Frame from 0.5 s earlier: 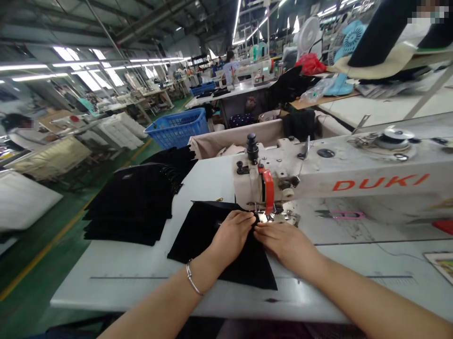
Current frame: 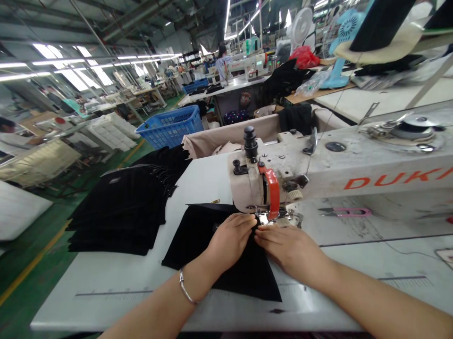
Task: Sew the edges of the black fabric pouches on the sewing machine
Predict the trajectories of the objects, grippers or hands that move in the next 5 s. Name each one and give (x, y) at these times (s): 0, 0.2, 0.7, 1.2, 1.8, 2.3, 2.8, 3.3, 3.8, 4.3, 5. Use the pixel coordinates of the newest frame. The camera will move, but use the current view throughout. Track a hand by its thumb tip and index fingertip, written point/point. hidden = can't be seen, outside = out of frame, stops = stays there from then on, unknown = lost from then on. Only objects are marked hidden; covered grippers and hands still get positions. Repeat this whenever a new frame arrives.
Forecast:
black zippered fabric pouch: (214, 247) (214, 245) (215, 242) (216, 246) (218, 247) (218, 245) (217, 246) (218, 247) (217, 234) stops
left hand: (251, 230)/(259, 222) (251, 229)/(259, 222) (264, 273)/(261, 230) (240, 273)/(259, 249) (238, 253)/(243, 238) (238, 258)/(246, 242) (234, 267)/(259, 246) (255, 284)/(273, 262) (257, 270)/(269, 252) (257, 276)/(268, 275) (258, 276)/(266, 276)
right hand: (267, 246)/(254, 242) (267, 244)/(255, 240) (274, 247)/(258, 244) (278, 236)/(280, 235) (292, 292)/(270, 279) (284, 286)/(267, 278) (276, 298)/(263, 296) (279, 303)/(269, 303) (278, 286)/(265, 283) (285, 294)/(272, 289) (283, 288)/(271, 288)

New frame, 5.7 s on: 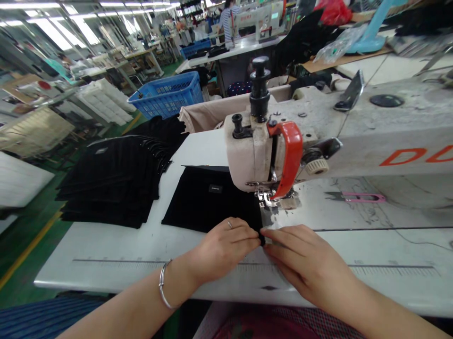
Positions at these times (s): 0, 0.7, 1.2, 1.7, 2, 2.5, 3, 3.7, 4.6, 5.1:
black zippered fabric pouch: (212, 201) (212, 181) (209, 172) (207, 174) (210, 240) (226, 268) (226, 268) (231, 267) hidden hidden
left hand: (253, 248)/(263, 247) (249, 215)/(259, 215) (246, 197)/(253, 201) (213, 197)/(228, 187) (231, 268)/(242, 249) (243, 230)/(262, 216) (245, 229)/(255, 231) (256, 224)/(268, 218) unknown
right hand: (279, 258)/(264, 252) (271, 226)/(259, 216) (270, 222)/(258, 215) (282, 212)/(278, 208) (280, 209)/(278, 207) (276, 237)/(262, 235) (278, 242)/(260, 239) (276, 243)/(260, 242) unknown

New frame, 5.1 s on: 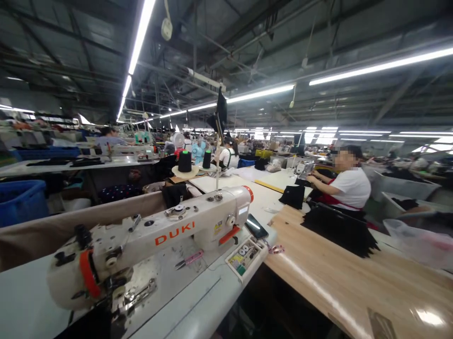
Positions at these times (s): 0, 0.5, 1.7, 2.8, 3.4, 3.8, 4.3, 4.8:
black zippered fabric pouch: hidden outside outside outside outside (48, 317) (48, 310) (42, 320)

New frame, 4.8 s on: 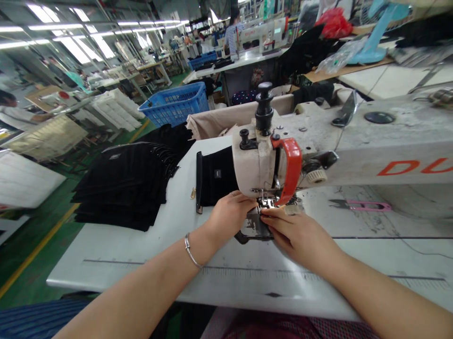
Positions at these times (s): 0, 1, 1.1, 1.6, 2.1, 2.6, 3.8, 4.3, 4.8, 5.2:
black zippered fabric pouch: (222, 179) (222, 265) (223, 268) (220, 249) (225, 252) (218, 234) hidden hidden (213, 200) (216, 203)
left hand: (250, 205)/(258, 206) (258, 233)/(266, 219) (260, 236)/(268, 222) (262, 266)/(269, 241) (279, 299)/(276, 267) (268, 272)/(270, 249) unknown
right hand: (273, 227)/(261, 220) (283, 214)/(279, 210) (280, 227)/(271, 224) (286, 259)/(285, 272) (300, 274)/(310, 292) (286, 243)/(265, 240) (265, 213)/(264, 206) unknown

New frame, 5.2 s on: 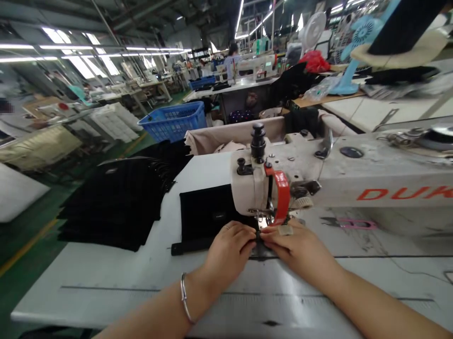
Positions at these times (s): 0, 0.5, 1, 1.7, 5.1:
black zippered fabric pouch: (212, 220) (212, 211) (212, 208) (209, 212) hidden
black zippered fabric pouch: (113, 190) (113, 190) (113, 190) (113, 190) (40, 202)
left hand: (255, 241)/(260, 238) (255, 233)/(259, 232) (252, 226)/(255, 229) (249, 226)/(255, 227) (152, 222)/(165, 213)
right hand: (269, 242)/(263, 242) (269, 237)/(263, 235) (270, 230)/(264, 230) (267, 230)/(262, 230) (282, 271)/(271, 266)

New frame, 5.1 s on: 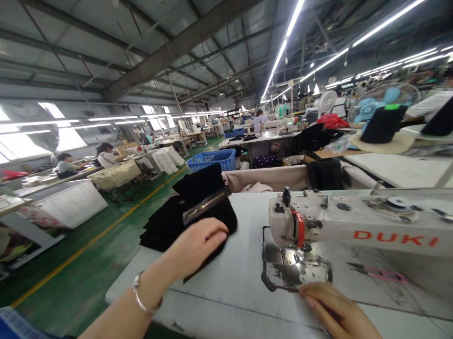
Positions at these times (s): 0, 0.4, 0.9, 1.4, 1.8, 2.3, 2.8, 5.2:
black zippered fabric pouch: (205, 212) (221, 241) (237, 299) outside outside outside outside outside
left hand: (225, 233)/(228, 231) (238, 239)/(239, 231) (263, 301)/(262, 290) (246, 312)/(249, 298) (252, 303)/(247, 298) (298, 319)/(290, 304) (306, 321)/(295, 297) outside
right hand: (313, 305)/(303, 299) (290, 324)/(279, 308) (285, 323)/(285, 315) (318, 321)/(305, 313) outside outside outside/(342, 336) outside

